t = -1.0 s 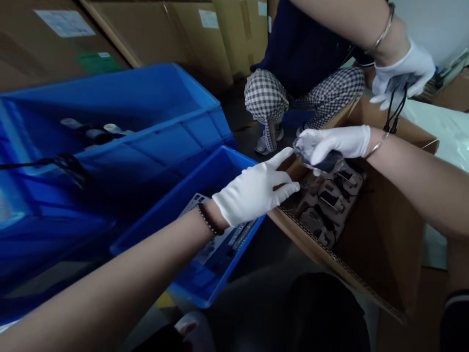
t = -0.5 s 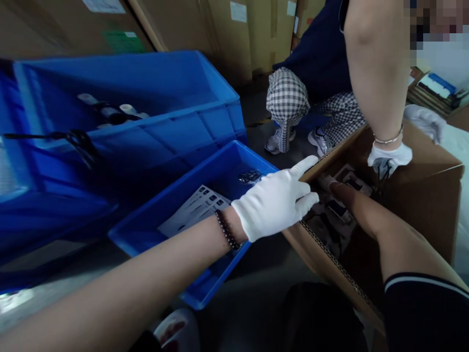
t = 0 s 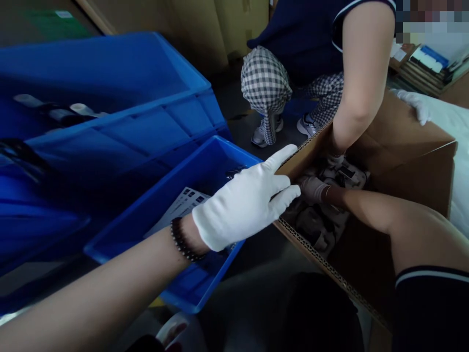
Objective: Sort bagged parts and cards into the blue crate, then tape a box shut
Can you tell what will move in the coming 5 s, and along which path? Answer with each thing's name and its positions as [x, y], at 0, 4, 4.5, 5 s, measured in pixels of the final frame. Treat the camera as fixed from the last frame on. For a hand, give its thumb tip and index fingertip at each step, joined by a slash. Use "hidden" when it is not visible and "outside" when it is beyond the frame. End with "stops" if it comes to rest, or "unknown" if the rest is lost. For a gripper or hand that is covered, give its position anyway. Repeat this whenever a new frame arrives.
stack of white printed cards: [178, 215] [176, 229] [177, 229] [186, 226]
left hand: [296, 187]/[276, 204] [186, 220]/[181, 214] [179, 222]/[188, 216] [195, 229]/[193, 223]
right hand: [298, 192]/[294, 187] [190, 246]/[201, 235] unknown

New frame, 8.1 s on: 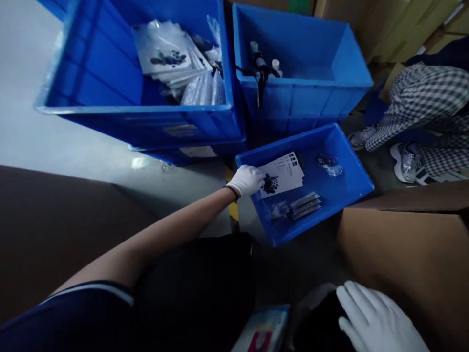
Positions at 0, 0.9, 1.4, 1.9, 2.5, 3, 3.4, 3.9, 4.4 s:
stack of white printed cards: [281, 175] [276, 175] [277, 174] [279, 174] [274, 174] [274, 174] [279, 174] [292, 188] hidden
small clear bag of parts: [279, 209] [279, 209] [281, 205] [285, 198] [291, 186] [294, 194] [301, 203] [298, 205] [297, 205]
left hand: [265, 181]/[261, 181] [267, 183]/[261, 181] [268, 182]/[263, 180] [268, 181]/[263, 179] [292, 193]/[293, 184] [293, 201]/[293, 197] [283, 187]/[285, 167] [290, 194]/[288, 189] unknown
right hand: [352, 317]/[342, 294] [284, 207]/[291, 200] [282, 205]/[285, 204] [288, 217]/[287, 218] [290, 196]/[296, 185] [287, 200]/[304, 182] [302, 205]/[304, 207] [301, 209]/[302, 209] [299, 208]/[301, 209]

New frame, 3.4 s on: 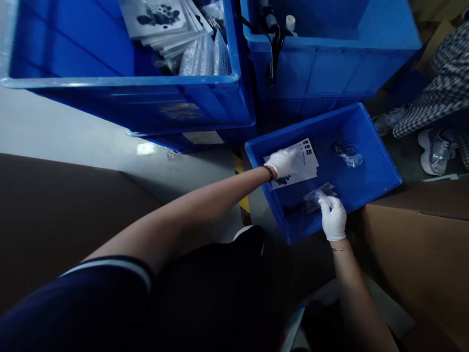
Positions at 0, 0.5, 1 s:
stack of white printed cards: [295, 164] [308, 180] hidden
left hand: [298, 178]/[299, 156] [304, 185]/[301, 179] unknown

